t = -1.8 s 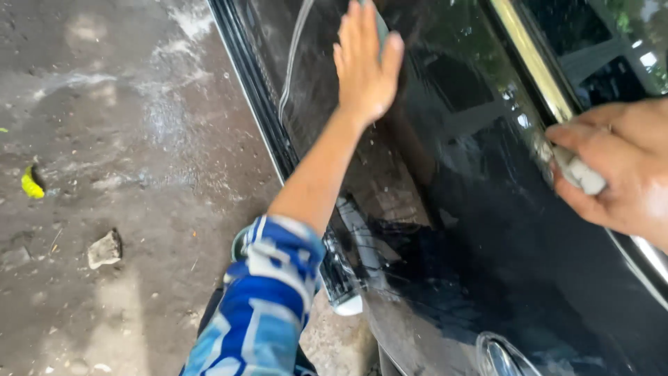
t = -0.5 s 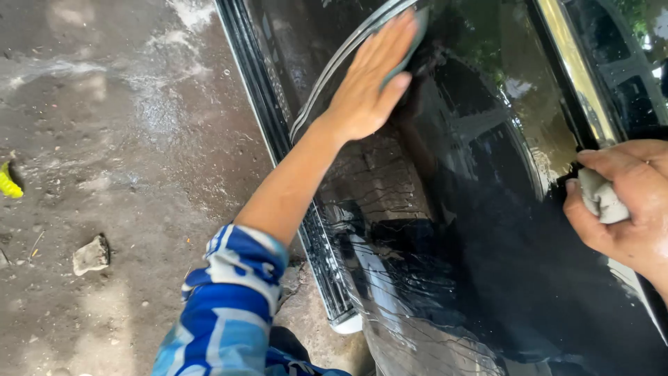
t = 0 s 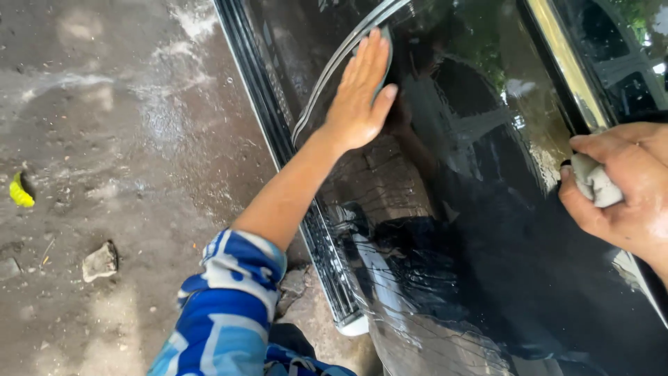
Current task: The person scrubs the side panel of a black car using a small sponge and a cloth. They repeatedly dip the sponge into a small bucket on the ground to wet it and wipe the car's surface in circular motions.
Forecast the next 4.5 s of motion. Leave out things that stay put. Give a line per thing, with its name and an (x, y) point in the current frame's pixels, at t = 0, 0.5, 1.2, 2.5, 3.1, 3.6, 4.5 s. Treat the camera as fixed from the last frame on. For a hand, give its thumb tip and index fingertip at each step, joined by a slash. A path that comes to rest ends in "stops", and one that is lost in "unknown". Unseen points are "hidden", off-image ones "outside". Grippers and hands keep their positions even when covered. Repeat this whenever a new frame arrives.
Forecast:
thin grey-green sponge pad: (384, 57) (396, 93) outside outside outside (294, 132) (287, 206)
crumpled off-white cloth: (596, 181) (499, 116) outside outside outside (281, 96) (318, 196)
left hand: (398, 82)/(393, 34) (366, 85)/(414, 74) outside outside outside (300, 135)/(283, 131) (288, 203)/(286, 209)
right hand: (568, 171)/(581, 145) (524, 107)/(535, 88) outside outside outside outside (320, 192)/(328, 187)

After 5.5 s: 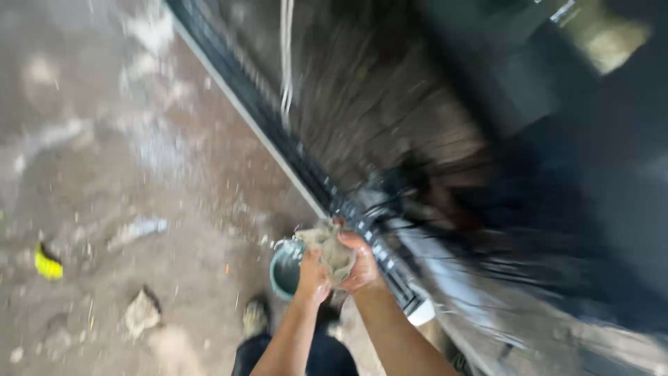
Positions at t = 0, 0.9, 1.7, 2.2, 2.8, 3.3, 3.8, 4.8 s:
thin grey-green sponge pad: hidden outside (610, 108) outside (372, 23) outside (374, 17) (536, 166)
crumpled off-white cloth: (330, 249) outside outside outside outside outside outside outside
left hand: (325, 254)/(325, 230) (562, 3)/outside (606, 176)/(618, 72) (435, 33)/outside (400, 58)/(360, 5) (420, 40)/outside (381, 80)/(369, 14) (530, 190)/(506, 107)
right hand: (349, 232)/(338, 219) outside outside outside outside unknown

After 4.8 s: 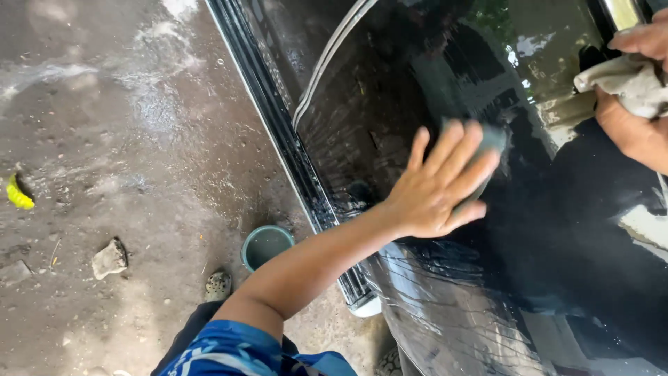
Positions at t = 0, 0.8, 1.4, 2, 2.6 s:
thin grey-green sponge pad: (485, 151) (548, 143) (542, 179) (537, 212) (389, 50)
crumpled off-white cloth: (629, 84) (586, 72) outside (641, 134) (635, 150)
left hand: (480, 168)/(469, 105) (532, 187)/(545, 131) unknown
right hand: (609, 93)/(631, 60) (597, 84)/(615, 76) outside (648, 147)/outside (618, 151)/(637, 128)

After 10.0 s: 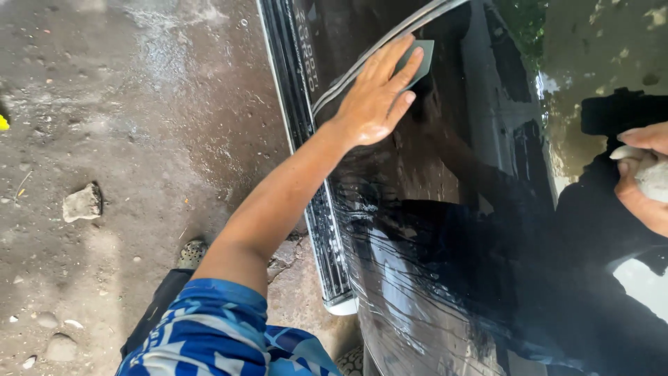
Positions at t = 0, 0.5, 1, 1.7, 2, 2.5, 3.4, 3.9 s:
thin grey-green sponge pad: (420, 61) (465, 27) (400, 55) (517, 150) (474, 67) (569, 230) outside (598, 368)
crumpled off-white cloth: (649, 173) (653, 163) (653, 165) (648, 169) (645, 154) (612, 186) outside outside
left hand: (412, 96)/(422, 51) (435, 67)/(446, 21) (415, 89)/(414, 45) (506, 175)/(507, 114) (501, 109)/(480, 59) (548, 241)/(560, 191) (571, 361)/outside (552, 329)/(604, 360)
right hand: (631, 166)/(636, 146) (632, 170)/(635, 151) (636, 166)/(641, 146) (631, 158)/(633, 136) (629, 149)/(638, 129) (616, 190)/(638, 182) outside outside

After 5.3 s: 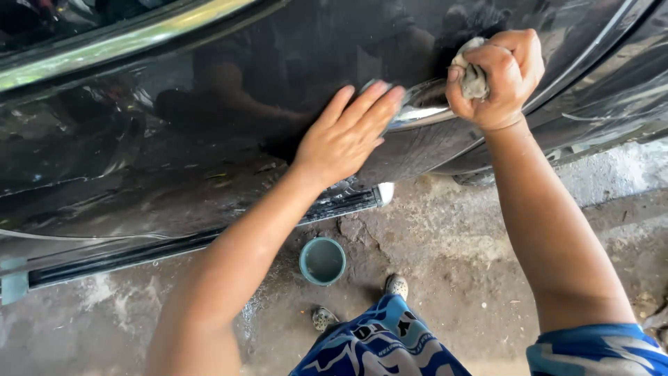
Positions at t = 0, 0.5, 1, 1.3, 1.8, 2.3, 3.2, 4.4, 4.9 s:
thin grey-green sponge pad: (382, 96) (430, 53) (444, 44) (363, 18) outside outside outside (387, 74) (352, 88)
crumpled off-white cloth: (471, 73) (467, 83) (458, 94) (457, 91) (442, 96) (438, 103) (445, 96) (479, 82) (476, 81)
left hand: (368, 140)/(382, 102) (396, 99)/(408, 51) (415, 99)/(438, 47) (377, 77)/(371, 15) (426, 34)/outside outside (434, 36)/outside (356, 119)/(375, 80) (328, 129)/(348, 92)
right hand: (455, 60)/(471, 53) (454, 78)/(469, 69) (443, 84)/(459, 73) (443, 87)/(460, 78) (430, 88)/(447, 76) (426, 91)/(443, 80) (431, 91)/(448, 80) (464, 79)/(487, 71) (464, 77)/(487, 71)

